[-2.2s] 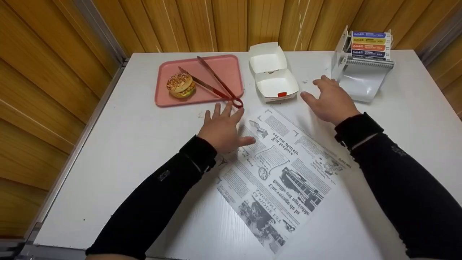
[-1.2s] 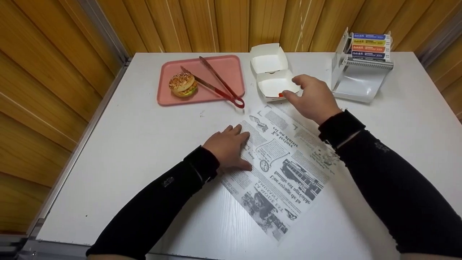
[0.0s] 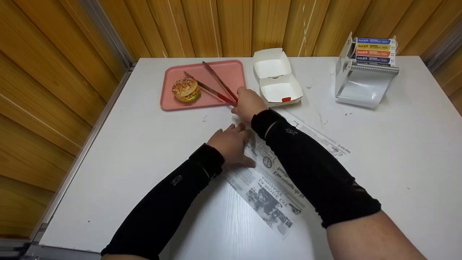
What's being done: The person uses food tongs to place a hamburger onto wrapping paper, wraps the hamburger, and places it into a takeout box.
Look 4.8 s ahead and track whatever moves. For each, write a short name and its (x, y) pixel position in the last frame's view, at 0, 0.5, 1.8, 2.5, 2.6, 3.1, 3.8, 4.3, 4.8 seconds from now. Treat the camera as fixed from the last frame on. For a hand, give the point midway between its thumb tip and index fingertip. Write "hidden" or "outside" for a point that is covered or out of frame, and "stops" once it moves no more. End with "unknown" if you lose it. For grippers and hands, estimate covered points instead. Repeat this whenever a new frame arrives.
red-handled metal tongs: (219, 90) (220, 90) (282, 80) (264, 99) (261, 101) (249, 109) (237, 115) (233, 111) (229, 113)
pink plastic tray: (204, 84) (204, 84) (204, 84) (205, 92) stops
sesame bun hamburger: (186, 90) (186, 90) (186, 90) (192, 102) (194, 104) (200, 106) (200, 105) (200, 105) (195, 107)
left hand: (257, 151) (258, 151) (175, 116) (183, 126) (186, 127) (192, 127) (185, 131) stops
right hand: (239, 105) (241, 107) (309, 108) (291, 118) (288, 119) (274, 126) (262, 132) (255, 122) (253, 122)

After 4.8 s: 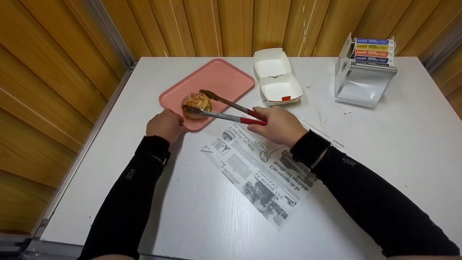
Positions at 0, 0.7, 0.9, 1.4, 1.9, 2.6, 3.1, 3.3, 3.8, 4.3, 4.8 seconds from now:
red-handled metal tongs: (230, 111) (230, 111) (230, 111) (241, 105) (290, 113) (332, 146) (332, 154) (334, 155) (337, 154) (334, 136) (306, 99)
sesame bun hamburger: (196, 105) (196, 106) (196, 106) (202, 97) (243, 101) (281, 130) (283, 140) (287, 142) (299, 147) stops
left hand: (189, 131) (189, 131) (189, 131) (188, 131) (192, 129) (232, 133) (244, 158) (246, 157) (248, 158) (248, 157) (255, 136)
right hand: (254, 120) (253, 124) (254, 123) (264, 119) (321, 128) (367, 161) (368, 170) (370, 172) (371, 168) (365, 154) (333, 126)

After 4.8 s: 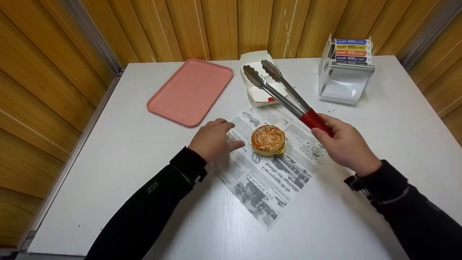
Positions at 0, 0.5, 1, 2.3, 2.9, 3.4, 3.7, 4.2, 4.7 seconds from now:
red-handled metal tongs: (289, 98) (262, 95) (254, 91) (190, 96) (186, 104) stops
newsprint-pattern wrapping paper: (264, 160) (264, 160) (264, 160) (264, 160) (270, 168) (272, 167) (273, 165) stops
left hand: (243, 137) (265, 117) (254, 109) (186, 112) (253, 158) (254, 159) (254, 156) (247, 149) (248, 138)
right hand: (316, 124) (284, 122) (263, 127) (292, 123) (289, 128) (286, 124) (291, 121) (291, 123) (291, 140)

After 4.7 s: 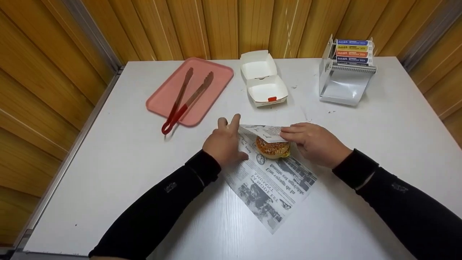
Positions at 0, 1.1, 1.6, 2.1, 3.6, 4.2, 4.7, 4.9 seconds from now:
sesame bun hamburger: (273, 146) hidden hidden hidden (282, 144) hidden hidden hidden
newsprint-pattern wrapping paper: (271, 164) (271, 165) (273, 165) (276, 164) (274, 154) (272, 143) stops
left hand: (247, 138) (273, 158) (277, 151) (282, 152) (282, 146) (278, 142) (281, 130) (281, 128)
right hand: (290, 141) (279, 155) (280, 155) (283, 148) (289, 179) (293, 137) (293, 130) (288, 132)

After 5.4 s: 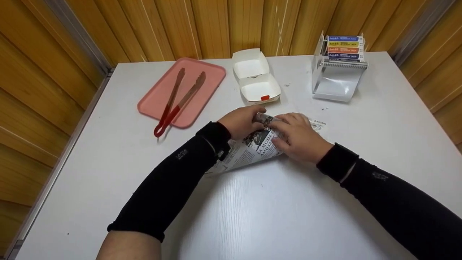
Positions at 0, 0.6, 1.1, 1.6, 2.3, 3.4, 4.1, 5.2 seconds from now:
newsprint-pattern wrapping paper: (263, 142) (263, 140) (265, 140) (263, 142) (258, 140) (257, 135) (257, 135) (273, 137)
left hand: (269, 121) (267, 122) (267, 143) (259, 147) (217, 147) (225, 115) (236, 115) (268, 124)
right hand: (273, 135) (273, 135) (272, 141) (269, 145) (267, 141) (261, 132) unknown

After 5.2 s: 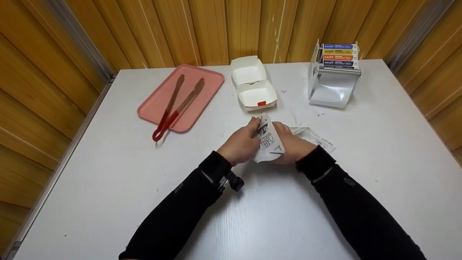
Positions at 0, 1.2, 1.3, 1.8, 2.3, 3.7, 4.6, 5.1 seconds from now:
newsprint-pattern wrapping paper: (269, 142) (270, 143) (271, 142) (266, 141) (271, 141) (276, 133) (273, 132) (271, 133)
left hand: (263, 129) (265, 132) (266, 132) (266, 141) (274, 144) (265, 136) stops
right hand: (263, 143) (268, 143) (268, 142) (268, 143) (276, 139) (300, 117) (295, 116) (283, 120)

